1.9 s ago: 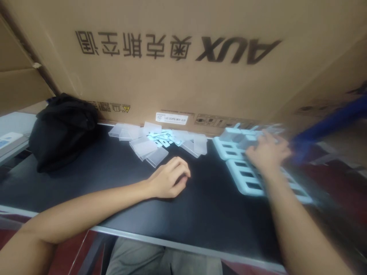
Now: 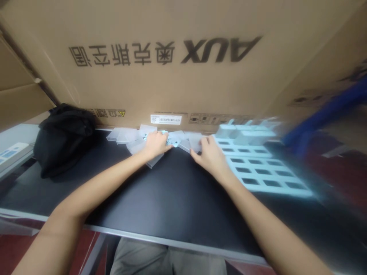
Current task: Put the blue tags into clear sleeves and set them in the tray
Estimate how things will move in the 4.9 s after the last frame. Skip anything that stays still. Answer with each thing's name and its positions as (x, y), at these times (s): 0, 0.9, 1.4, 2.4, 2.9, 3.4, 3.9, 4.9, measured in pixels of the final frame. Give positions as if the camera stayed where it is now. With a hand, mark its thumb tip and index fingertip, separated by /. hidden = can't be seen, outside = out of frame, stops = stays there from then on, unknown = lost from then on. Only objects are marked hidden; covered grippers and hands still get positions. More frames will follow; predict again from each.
clear plastic sleeve: (190, 146) (181, 153) (184, 151) (172, 161) hidden hidden hidden (174, 179)
blue slotted lid: (169, 142) (169, 153) (169, 150) (156, 158) (171, 184) (175, 180) (174, 181) (181, 173)
blue plastic stick tag: hidden hidden hidden hidden hidden hidden (166, 129) (189, 151)
left hand: (171, 146)/(165, 141) (172, 163)/(169, 146) (174, 164)/(165, 144) (176, 173)/(165, 151) (178, 186)/(191, 179) (179, 187)/(192, 177) (178, 186)/(190, 179) (180, 186)/(180, 162)
right hand: (192, 149)/(198, 146) (193, 161)/(192, 153) (195, 159)/(195, 148) (183, 165)/(181, 154) (170, 143)/(168, 140) (169, 141)/(163, 141) (167, 130)/(165, 129) (197, 144)/(200, 144)

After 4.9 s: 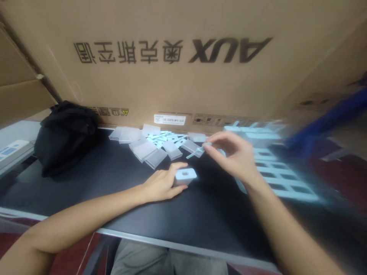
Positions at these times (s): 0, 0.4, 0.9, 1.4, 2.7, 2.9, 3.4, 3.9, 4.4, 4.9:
clear plastic sleeve: (181, 181) (181, 179) (178, 178) (208, 158) (232, 141) (230, 139) (229, 139) (227, 138) (231, 137) (231, 137)
blue slotted lid: (186, 174) (185, 172) (184, 170) (223, 154) hidden hidden hidden hidden (233, 129) (233, 129)
blue plastic stick tag: (196, 152) (193, 164) (187, 166) (238, 156) hidden hidden hidden hidden (236, 123) (236, 123)
clear plastic sleeve: (192, 147) (192, 147) (192, 147) (192, 147) (192, 147) (192, 147) (192, 147) (192, 147) (188, 147) (185, 142)
left hand: (184, 188)/(185, 164) (185, 187)/(185, 163) (185, 186)/(183, 166) (183, 177)/(180, 164) (182, 179)/(183, 178) (182, 179)/(183, 178) (182, 179)/(182, 181) (182, 180)/(181, 182) (184, 187)/(182, 187) (184, 189)/(181, 188)
right hand: (205, 146)/(208, 146) (196, 162)/(196, 162) (186, 177)/(181, 170) (222, 158)/(215, 151) (243, 140)/(237, 130) (240, 140)/(233, 129) (236, 139)/(231, 133) (233, 141)/(229, 134) (190, 148)/(193, 141) (192, 146)/(186, 140)

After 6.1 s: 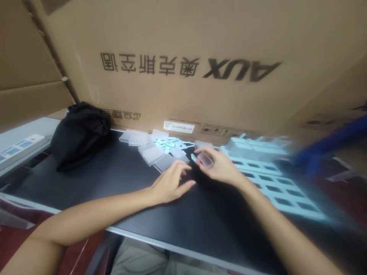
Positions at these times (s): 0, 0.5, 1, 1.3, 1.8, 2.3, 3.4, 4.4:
clear plastic sleeve: (206, 160) (212, 178) (211, 176) (201, 179) (199, 180) (201, 185) hidden (190, 180)
blue slotted lid: (194, 158) (186, 172) (190, 175) (189, 175) (190, 177) (192, 186) (198, 198) (198, 172)
left hand: (193, 184)/(192, 170) (195, 178)/(190, 166) (194, 174)/(191, 166) (195, 175)/(191, 168) (195, 176)/(190, 171) (196, 176)/(192, 177) (197, 203)/(204, 179) (199, 191)/(196, 177)
right hand: (198, 162)/(194, 155) (194, 182)/(196, 174) (199, 178)/(194, 169) (193, 180)/(188, 159) (183, 180)/(189, 159) (185, 182)/(188, 168) (190, 203)/(182, 184) (192, 143)/(189, 137)

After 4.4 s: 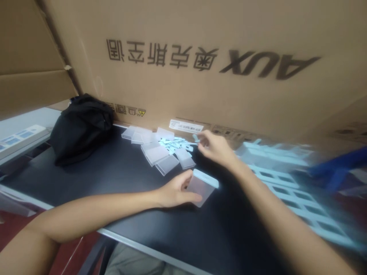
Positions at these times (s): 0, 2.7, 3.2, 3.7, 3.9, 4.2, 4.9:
clear plastic sleeve: (213, 148) (213, 148) (208, 149) (218, 163) (225, 166) (218, 161) (207, 153)
blue slotted lid: hidden hidden hidden hidden (215, 167) (210, 166) (202, 164)
left hand: (206, 201)/(203, 183) (201, 199)/(199, 195) (201, 199)/(200, 198) (201, 202)/(201, 200) (201, 202)/(201, 200) (201, 202)/(201, 201) (202, 205)/(202, 203)

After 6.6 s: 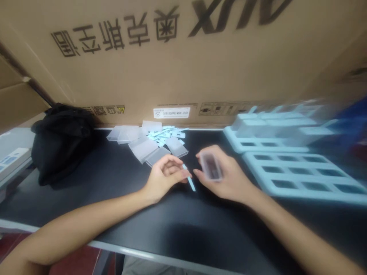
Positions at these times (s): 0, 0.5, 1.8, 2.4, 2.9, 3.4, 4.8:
clear plastic sleeve: (211, 167) (198, 179) (199, 183) (199, 174) (202, 173) (201, 172) (175, 167)
blue slotted lid: (189, 177) (188, 179) (187, 185) (187, 172) (188, 174) (190, 175) (196, 174)
left hand: (189, 173)/(181, 166) (192, 174)/(181, 168) (191, 177)/(179, 177) (194, 181)/(179, 172) (197, 185)/(194, 168) (199, 187)/(202, 169) (190, 184)/(192, 171)
right hand: (196, 171)/(197, 162) (182, 189)/(183, 156) (187, 182)/(180, 166) (185, 182)/(185, 157) (195, 179)/(193, 161) (205, 176)/(193, 164) (187, 126)/(181, 129)

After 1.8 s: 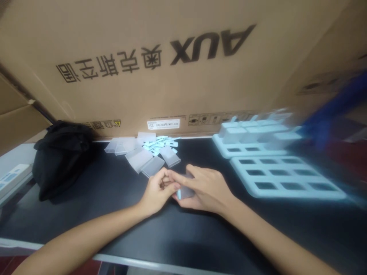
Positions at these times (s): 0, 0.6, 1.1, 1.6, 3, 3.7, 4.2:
clear plastic sleeve: (186, 189) (187, 184) (190, 184) (190, 187) (174, 183) (172, 184) (184, 184)
blue slotted lid: (179, 192) (179, 180) (180, 182) (181, 183) (186, 182) (184, 180) (196, 182)
blue plastic stick tag: hidden hidden hidden hidden hidden (196, 172) (205, 179)
left hand: (181, 185)/(172, 185) (184, 188)/(172, 180) (188, 192)/(186, 176) (189, 193)/(192, 177) (182, 191)/(182, 179) (183, 190)/(182, 177) (187, 198)/(183, 179)
right hand: (179, 189)/(173, 174) (178, 190)/(177, 166) (186, 186)/(184, 169) (193, 183)/(184, 172) (179, 137)/(174, 140) (186, 177)/(185, 179) (204, 179)/(194, 178)

